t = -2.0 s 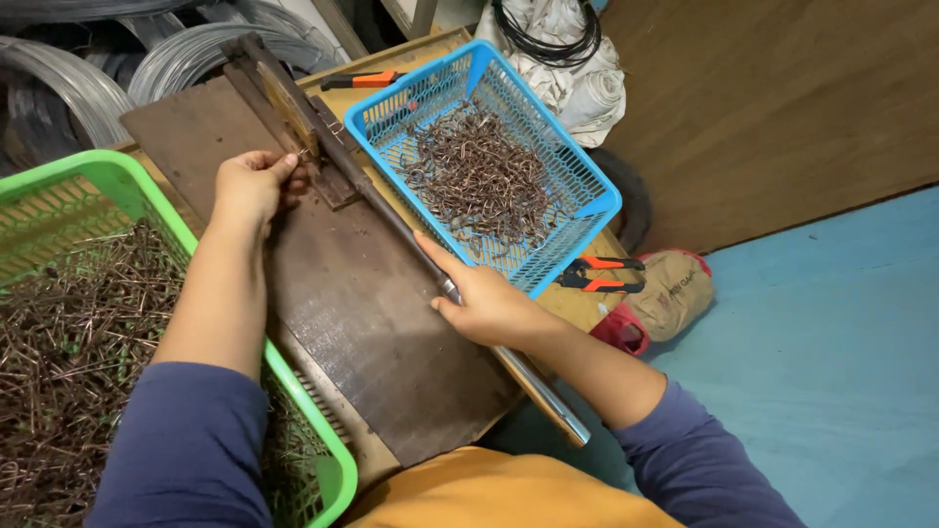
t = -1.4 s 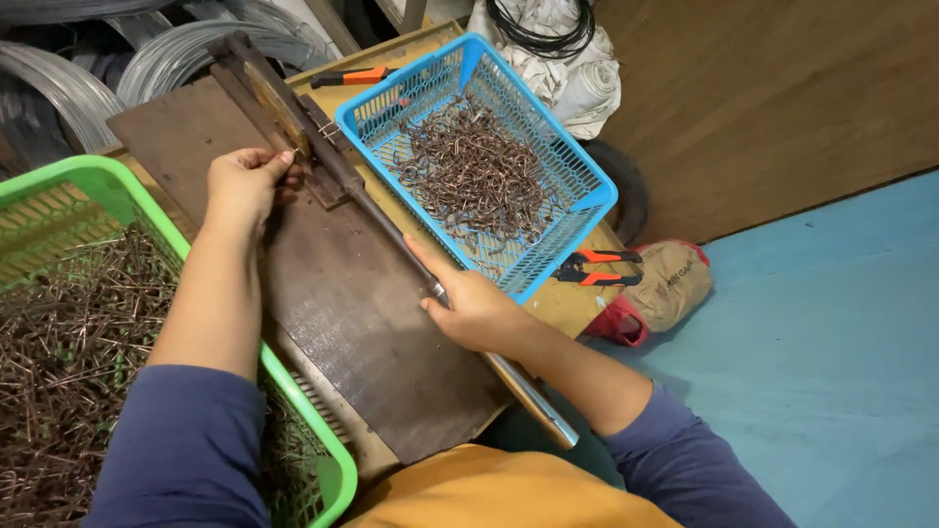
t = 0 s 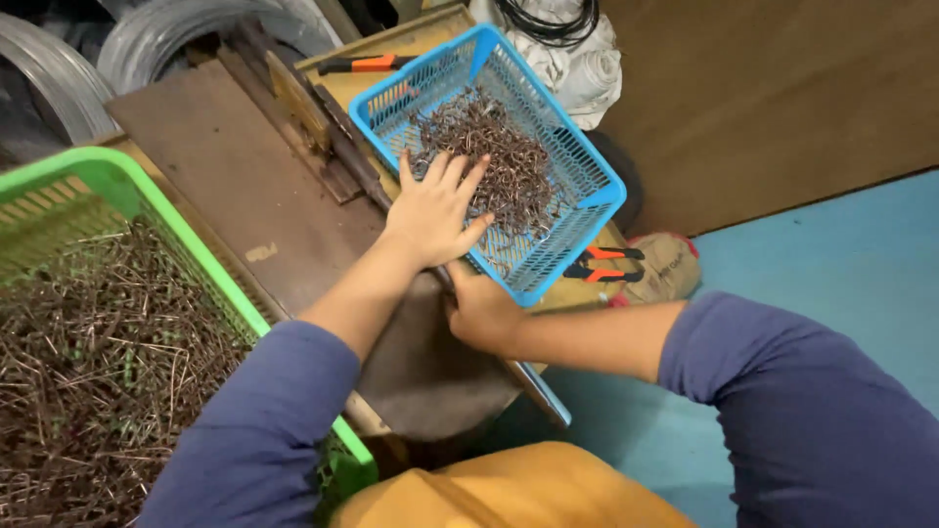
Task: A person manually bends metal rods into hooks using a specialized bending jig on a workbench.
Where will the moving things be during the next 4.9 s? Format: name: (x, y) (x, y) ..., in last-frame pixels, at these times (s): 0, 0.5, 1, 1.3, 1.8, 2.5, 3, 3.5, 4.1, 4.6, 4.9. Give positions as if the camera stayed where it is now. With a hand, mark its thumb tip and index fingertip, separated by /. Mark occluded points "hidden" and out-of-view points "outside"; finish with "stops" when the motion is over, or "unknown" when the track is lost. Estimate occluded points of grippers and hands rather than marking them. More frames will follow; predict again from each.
long metal lever of the bending jig: (442, 276) (445, 275) (449, 286) (456, 293) (477, 281) (451, 292) stops
left hand: (492, 218)/(487, 161) (494, 222)/(483, 160) (300, 157)/(293, 151) (291, 155)/(285, 156) (299, 204)/(293, 199) (342, 174)/(305, 145) (221, 379)/(86, 356) (221, 393)/(165, 354) (188, 374)/(189, 368) (80, 385)/(73, 381) (129, 373)/(120, 369)
right hand: (445, 297)/(445, 273) (443, 294)/(443, 263) (440, 303)/(434, 233) (443, 313)/(436, 239) (459, 303)/(450, 213) (440, 301)/(437, 243) stops

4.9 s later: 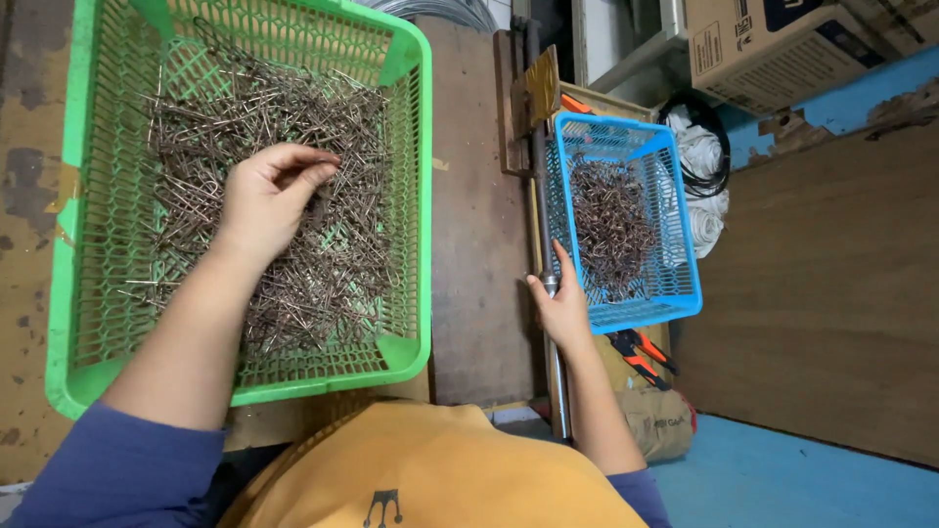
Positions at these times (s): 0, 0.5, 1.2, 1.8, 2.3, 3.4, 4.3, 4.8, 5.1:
long metal lever of the bending jig: (550, 280) (550, 280) (550, 280) (550, 280) (550, 280) (547, 288) (611, 265) (593, 269) (579, 274)
left hand: (334, 166)/(331, 159) (320, 172)/(316, 160) (347, 219)/(336, 206) (309, 202)/(309, 171) (316, 199)/(334, 165) (408, 137)/(414, 121) (488, 124)/(481, 121) (500, 120)/(498, 116) (503, 123)/(497, 113)
right hand: (529, 281)/(552, 242) (530, 281)/(553, 244) (531, 283)/(554, 246) (533, 283)/(553, 250) (534, 284)/(553, 256) (525, 301)/(554, 245) (588, 287)/(600, 220) (571, 290)/(585, 228) (556, 292)/(571, 235)

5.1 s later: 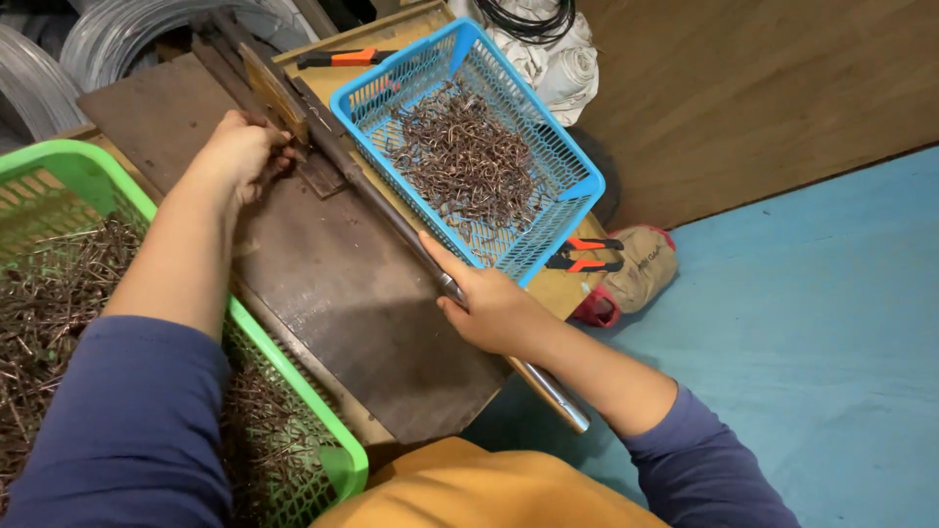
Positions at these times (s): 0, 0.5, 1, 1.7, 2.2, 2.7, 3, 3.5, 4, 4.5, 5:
long metal lever of the bending jig: (448, 282) (450, 283) (455, 280) (448, 279) (450, 281) (443, 274) (443, 277) (445, 276) (440, 279) (451, 275) (466, 269)
small copper-colored metal rod: (289, 136) (288, 142) (284, 148) (287, 148) (290, 148) hidden hidden hidden hidden hidden (316, 188)
left hand: (289, 136)/(277, 125) (266, 152)/(271, 162) (276, 154)/(278, 154) (268, 145)/(228, 119) (488, 218)/(472, 149) (484, 216)/(474, 154) (486, 211)/(476, 161) (490, 220)/(478, 154) (294, 155)/(273, 146) (294, 156)/(287, 159) (294, 204)/(287, 199)
right hand: (441, 307)/(419, 236) (442, 308)/(426, 239) (447, 302)/(428, 233) (438, 302)/(438, 232) (425, 300)/(435, 245) (434, 292)/(435, 257) (437, 286)/(440, 263) (436, 284)/(440, 259) (435, 292)/(438, 263) (439, 299)/(436, 242) (450, 291)/(450, 225)

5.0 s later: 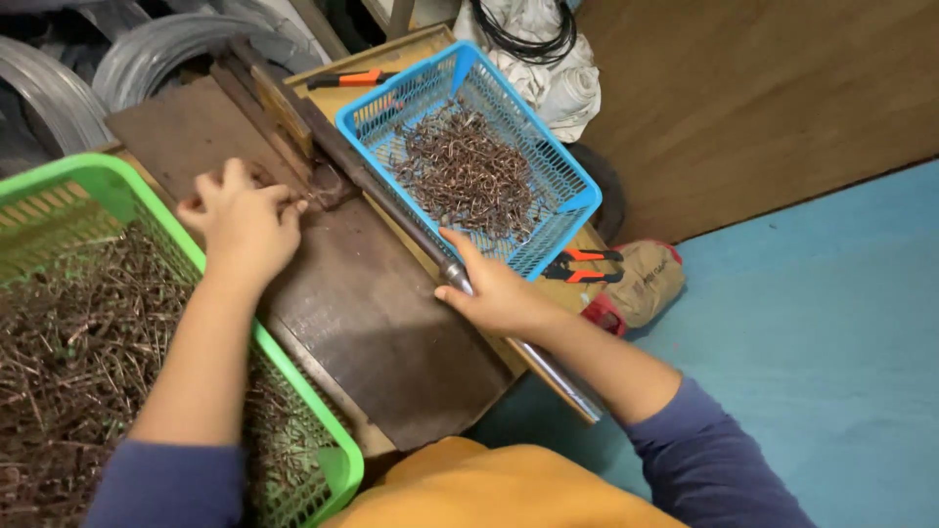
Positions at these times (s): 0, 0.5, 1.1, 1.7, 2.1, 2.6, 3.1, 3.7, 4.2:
long metal lever of the bending jig: (455, 274) (436, 291) stops
left hand: (295, 213)/(288, 208) (275, 282)/(278, 284) (302, 293)/(251, 219) (106, 455)/(13, 435) (174, 438)/(48, 401) (182, 432)/(106, 390) (182, 438)/(113, 403) (144, 407)/(139, 392) (115, 404)/(107, 395)
right hand: (439, 295)/(440, 233) (423, 301)/(425, 256) (426, 302)/(428, 255) (428, 300)/(423, 247) (429, 302)/(415, 244) (421, 314)/(407, 246) (434, 302)/(417, 242) stops

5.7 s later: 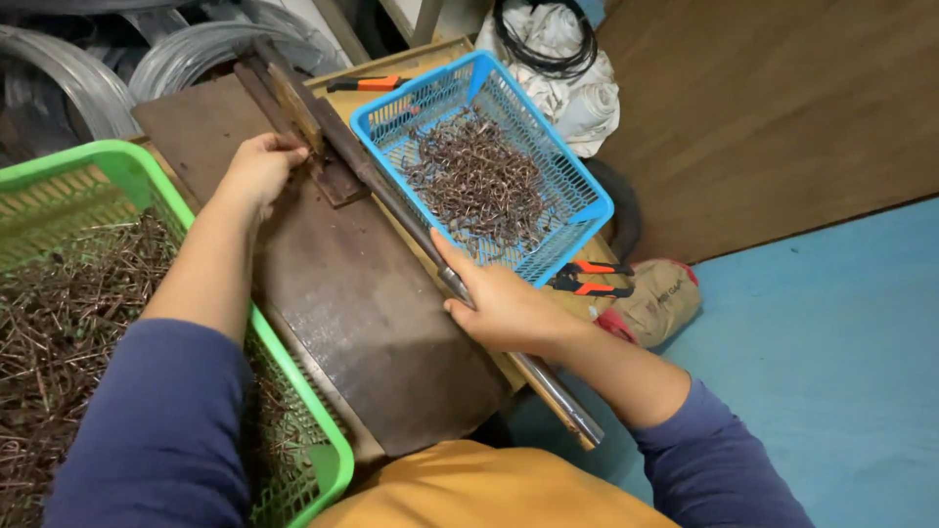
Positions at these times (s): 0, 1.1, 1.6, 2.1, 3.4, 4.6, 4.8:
long metal lever of the bending jig: (450, 277) (439, 294) (443, 291) (442, 289) (439, 289) (464, 243) (451, 283)
small copper-colored metal rod: (312, 151) (308, 154) (306, 154) hidden hidden (325, 189) (298, 189)
left hand: (305, 152)/(304, 147) (304, 155)/(303, 156) (432, 188)/(410, 137) (482, 223)/(468, 169) (462, 223)/(464, 182) (317, 196)/(307, 194) (277, 210)/(278, 202)
right hand: (452, 309)/(430, 233) (432, 319)/(422, 249) (439, 310)/(441, 254) (418, 312)/(439, 268) (430, 295)/(438, 272) (450, 271)/(436, 177) (431, 305)/(429, 227)

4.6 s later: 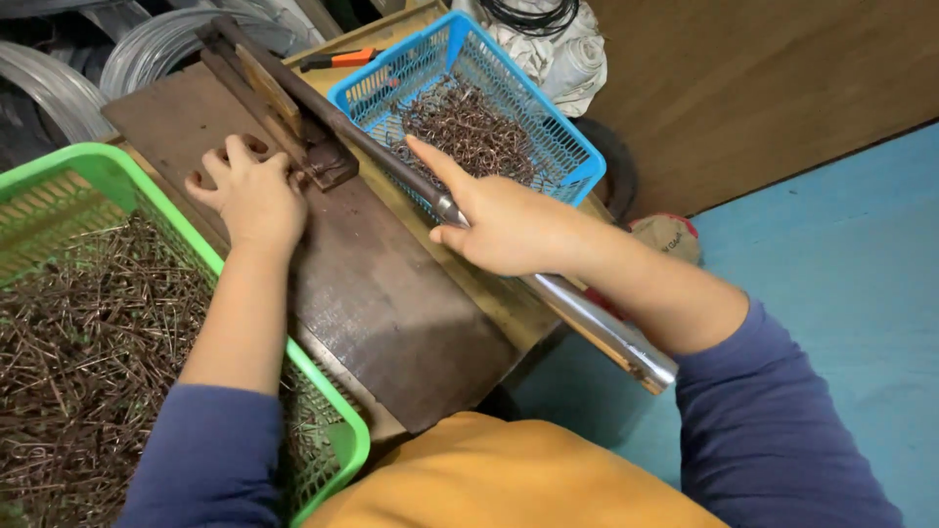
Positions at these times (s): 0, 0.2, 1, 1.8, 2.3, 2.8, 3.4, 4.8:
long metal lever of the bending jig: (448, 210) (441, 253) (435, 266) stops
small copper-colored metal rod: (307, 172) (278, 173) hidden hidden hidden hidden hidden hidden
left hand: (299, 179)/(289, 178) (258, 197)/(258, 189) (338, 193)/(311, 149) (67, 377)/(34, 357) (252, 421)/(175, 343) (141, 387)/(132, 348) (52, 414)/(1, 350) (228, 381)/(218, 330)
right hand: (436, 240)/(413, 145) (424, 277)/(413, 198) (421, 277)/(420, 219) (431, 271)/(435, 215) (431, 268)/(426, 215) (430, 268)/(426, 217) (424, 268)/(426, 219) (433, 265)/(434, 228)

